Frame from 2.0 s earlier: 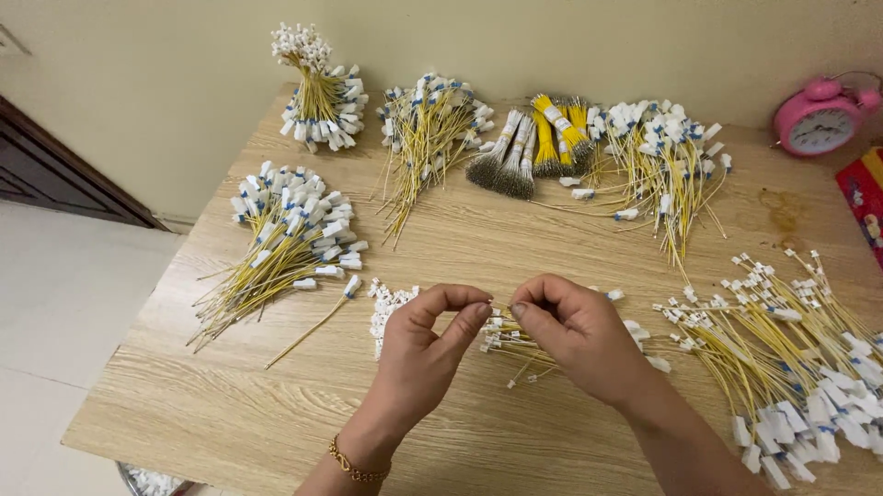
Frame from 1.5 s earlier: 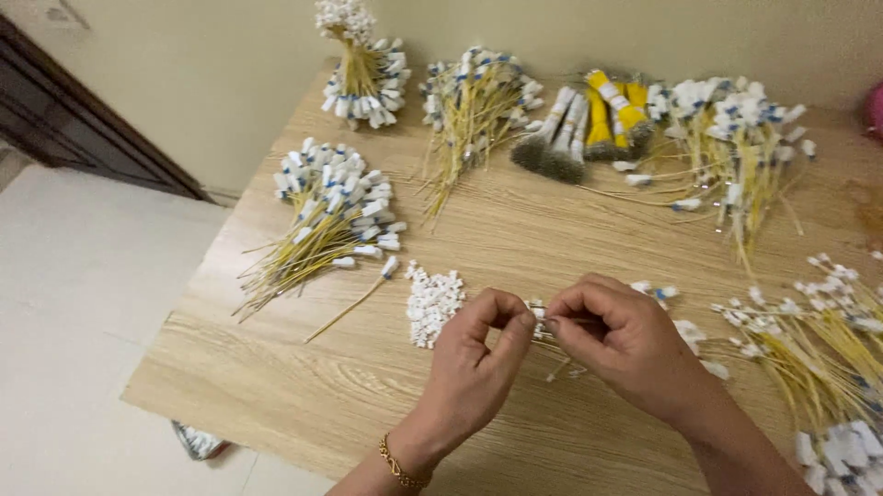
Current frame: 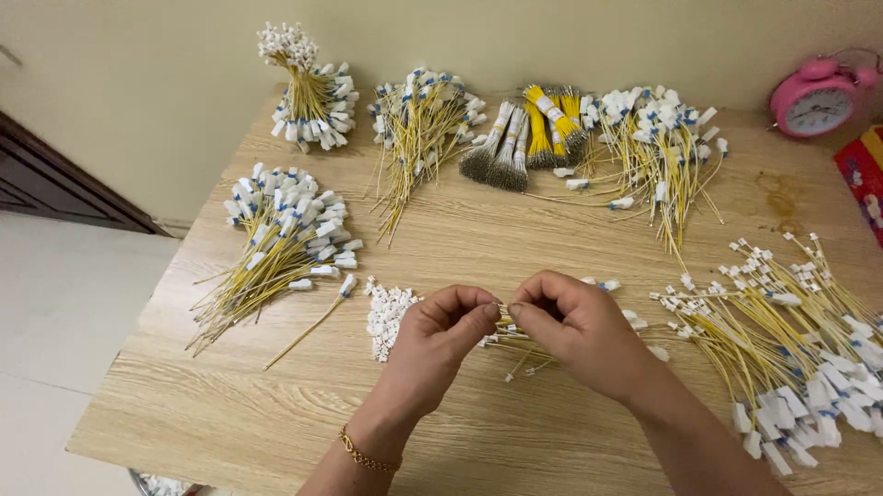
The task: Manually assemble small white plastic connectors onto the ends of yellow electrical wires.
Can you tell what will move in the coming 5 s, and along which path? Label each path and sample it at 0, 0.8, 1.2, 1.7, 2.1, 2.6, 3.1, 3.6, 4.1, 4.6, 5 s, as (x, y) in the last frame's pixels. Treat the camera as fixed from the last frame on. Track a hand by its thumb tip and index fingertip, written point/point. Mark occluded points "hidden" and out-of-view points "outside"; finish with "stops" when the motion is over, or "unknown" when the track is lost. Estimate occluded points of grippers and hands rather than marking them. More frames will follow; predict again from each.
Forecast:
yellow wire with white and blue terminal: (508, 304) (511, 304) (508, 311) (511, 311) (512, 311) (509, 312) (512, 312) (556, 355) (513, 315) hidden hidden
left hand: (492, 314)/(497, 312) (482, 316)/(488, 295) (486, 323)/(493, 306) (495, 325)/(501, 312) (495, 324)/(498, 312) (494, 321)/(497, 312) (501, 323)/(505, 315) (498, 321)/(505, 313) (498, 321)/(504, 314) (507, 329)/(508, 308) (504, 323)/(503, 298)
right hand: (519, 314)/(517, 319) (525, 312)/(523, 320) (522, 321)/(524, 329) (520, 323)/(522, 333) (519, 325)/(518, 330) (516, 324)/(514, 327) (519, 320)/(517, 324) (523, 316)/(517, 322) (518, 317)/(515, 322) (609, 199)/(596, 199) (613, 209)/(609, 205)

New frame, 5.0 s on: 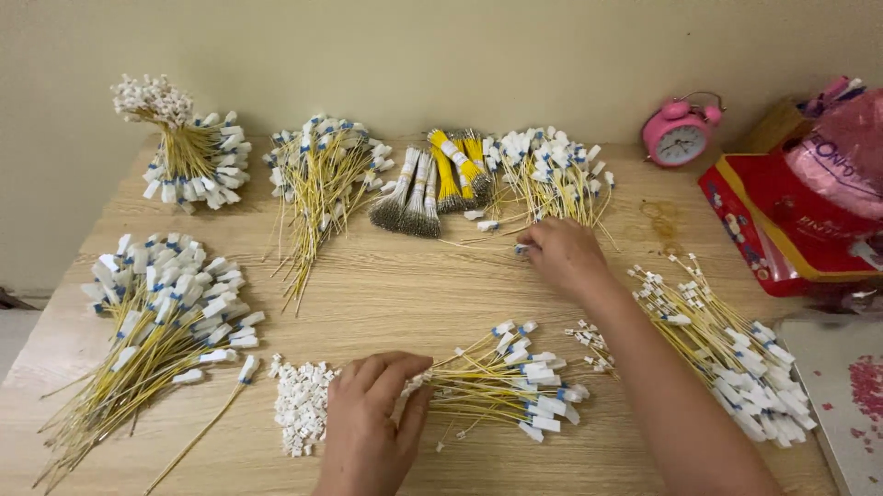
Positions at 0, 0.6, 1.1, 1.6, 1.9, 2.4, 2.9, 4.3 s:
yellow wire with white and blue terminal: (488, 247) (470, 416) (398, 428) (382, 440) (378, 426) (412, 443) (452, 455) (416, 444)
left hand: (430, 390)/(426, 363) (416, 388)/(416, 390) (402, 391)/(409, 382) (401, 387)/(403, 387) (367, 373)/(371, 368) (275, 352)/(279, 353) (307, 369)/(303, 363) (418, 398)/(428, 390)
right hand: (527, 249)/(523, 245) (546, 347)/(528, 325) (443, 377)/(440, 374) (433, 390)/(423, 381) (436, 382)/(432, 380) (427, 372)/(422, 367) (442, 375)/(440, 377) (445, 401)/(442, 403)

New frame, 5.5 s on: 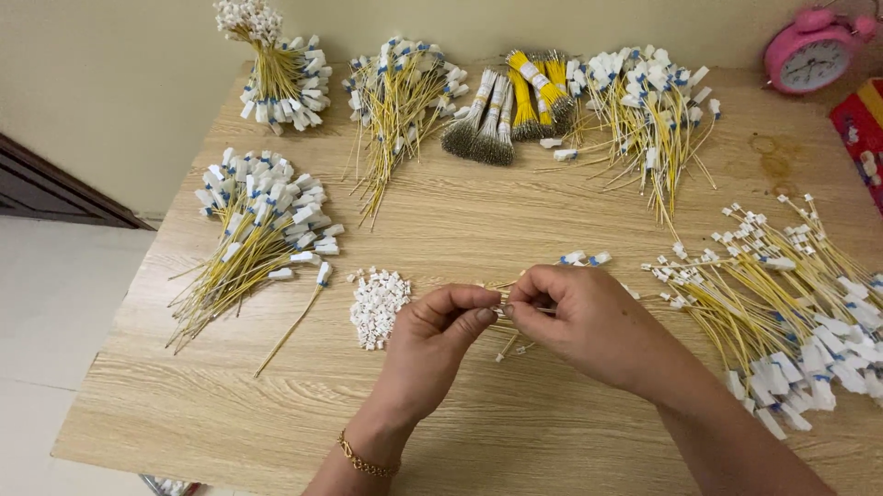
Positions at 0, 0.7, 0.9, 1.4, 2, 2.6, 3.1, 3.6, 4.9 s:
yellow wire with white and blue terminal: hidden hidden hidden hidden hidden hidden hidden (668, 173) (688, 136)
left hand: (488, 316)/(495, 302) (497, 314)/(503, 304) (492, 310)/(498, 298) (498, 314)/(506, 306) (492, 306)/(502, 297) (420, 281)/(422, 264) (442, 288)/(446, 272) (497, 264)/(503, 247) (558, 283)/(569, 269)
right hand: (516, 315)/(517, 322) (517, 315)/(518, 320) (515, 312)/(515, 316) (517, 314)/(512, 318) (516, 306)/(509, 306) (628, 255)/(622, 255) (688, 224)/(696, 236) (710, 197)/(714, 204) (706, 118)/(704, 134)

